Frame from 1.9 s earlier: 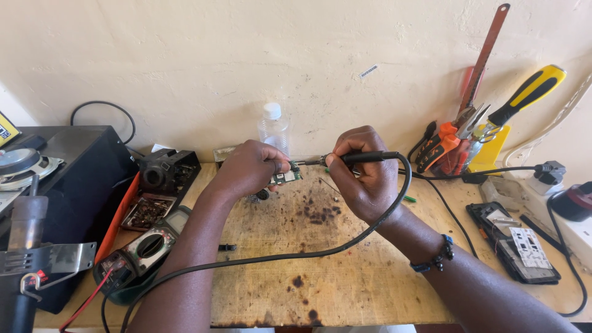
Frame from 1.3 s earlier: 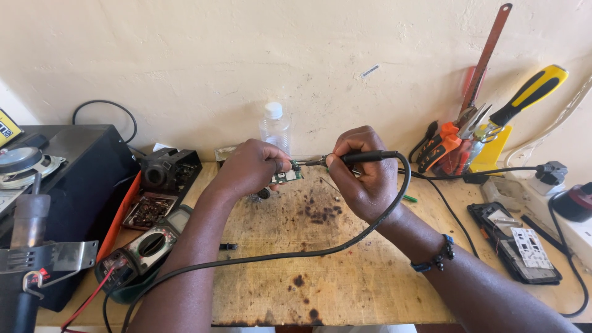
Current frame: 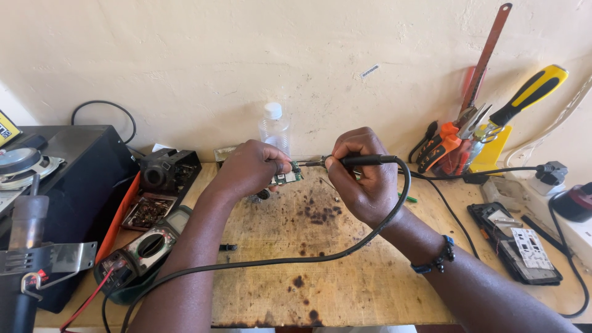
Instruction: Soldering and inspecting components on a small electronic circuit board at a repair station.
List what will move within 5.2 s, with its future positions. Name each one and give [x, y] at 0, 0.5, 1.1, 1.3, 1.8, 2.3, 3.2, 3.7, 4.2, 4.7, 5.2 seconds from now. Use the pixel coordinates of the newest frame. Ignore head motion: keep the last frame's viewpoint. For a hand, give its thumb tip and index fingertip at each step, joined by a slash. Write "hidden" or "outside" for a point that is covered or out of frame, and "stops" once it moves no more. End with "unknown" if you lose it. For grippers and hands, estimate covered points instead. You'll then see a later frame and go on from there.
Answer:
black soldering iron: [352, 161] [356, 158] [320, 125] [328, 128] [294, 159] [291, 163] [299, 136] [132, 165] [142, 186] stops
small green circuit board: [288, 175] [290, 182] [323, 217] [317, 214] stops
clear plastic bottle with white cap: [274, 134] [274, 134] [274, 134] [274, 134] [274, 134] [274, 134] [274, 134] [274, 134] [274, 134] [279, 139] [236, 115]
left hand: [285, 168]/[293, 172] [288, 173]/[296, 180] [322, 205]/[332, 208] [264, 188]/[270, 193] [226, 168]/[227, 175] [224, 165]/[234, 178] [238, 163]/[238, 166] [268, 161]/[260, 166] [271, 165]/[266, 160] [298, 156]/[267, 147] [254, 131]/[228, 121]
right hand: [330, 154]/[339, 155] [336, 148]/[342, 150] [303, 124]/[309, 120] [310, 129]/[317, 124] [281, 159]/[287, 158] [278, 165]/[283, 164] [279, 133]/[291, 127] [119, 171]/[134, 158] [181, 159]/[174, 142] [324, 188]/[330, 187] [327, 180]/[328, 186]

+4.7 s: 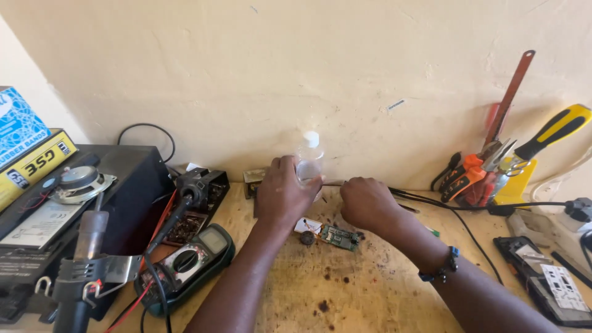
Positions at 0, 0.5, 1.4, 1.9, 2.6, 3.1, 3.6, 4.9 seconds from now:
small green circuit board: [339, 238] [339, 238] [339, 238] [339, 238] [339, 238] [339, 238] [342, 228] [327, 183]
clear plastic bottle with white cap: [309, 162] [273, 140] [253, 139] [254, 142] [202, 111] [95, 119] stops
thin metal needle: hidden hidden [329, 200] hidden hidden hidden hidden [348, 146]
left hand: [325, 178]/[295, 168] [287, 154]/[263, 144] [267, 150]/[228, 132] [302, 160]/[300, 156] [282, 169]/[279, 175] [295, 166]/[290, 175] [340, 245]/[341, 230] [336, 179]/[337, 174]
right hand: [347, 209]/[352, 208] [350, 202]/[351, 207] [339, 191]/[344, 189] [346, 176]/[341, 166] [184, 116]/[224, 112] [169, 130]/[180, 113] [337, 165]/[327, 154] [350, 155]/[343, 152]

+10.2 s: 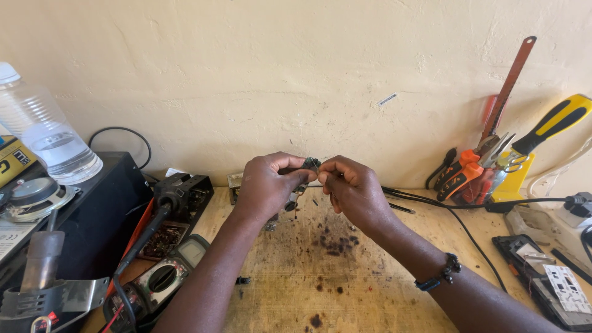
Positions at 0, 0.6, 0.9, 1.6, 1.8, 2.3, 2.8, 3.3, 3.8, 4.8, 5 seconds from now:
black soldering iron: [161, 214] [161, 214] [161, 214] [161, 214] [143, 219] [189, 201] [378, 137] stops
left hand: [310, 173]/[308, 159] [300, 169]/[304, 175] [303, 168]/[301, 179] [307, 169]/[304, 177] [305, 170]/[304, 179] [300, 179]/[308, 174] [308, 172]/[308, 179] [308, 172]/[311, 179] stops
right hand: [323, 175]/[314, 175] [315, 186]/[309, 188] [315, 190]/[308, 190] [199, 198]/[173, 188] [152, 233]/[134, 232] [178, 202]/[169, 182] [395, 115]/[389, 117] [380, 138]/[381, 127] stops

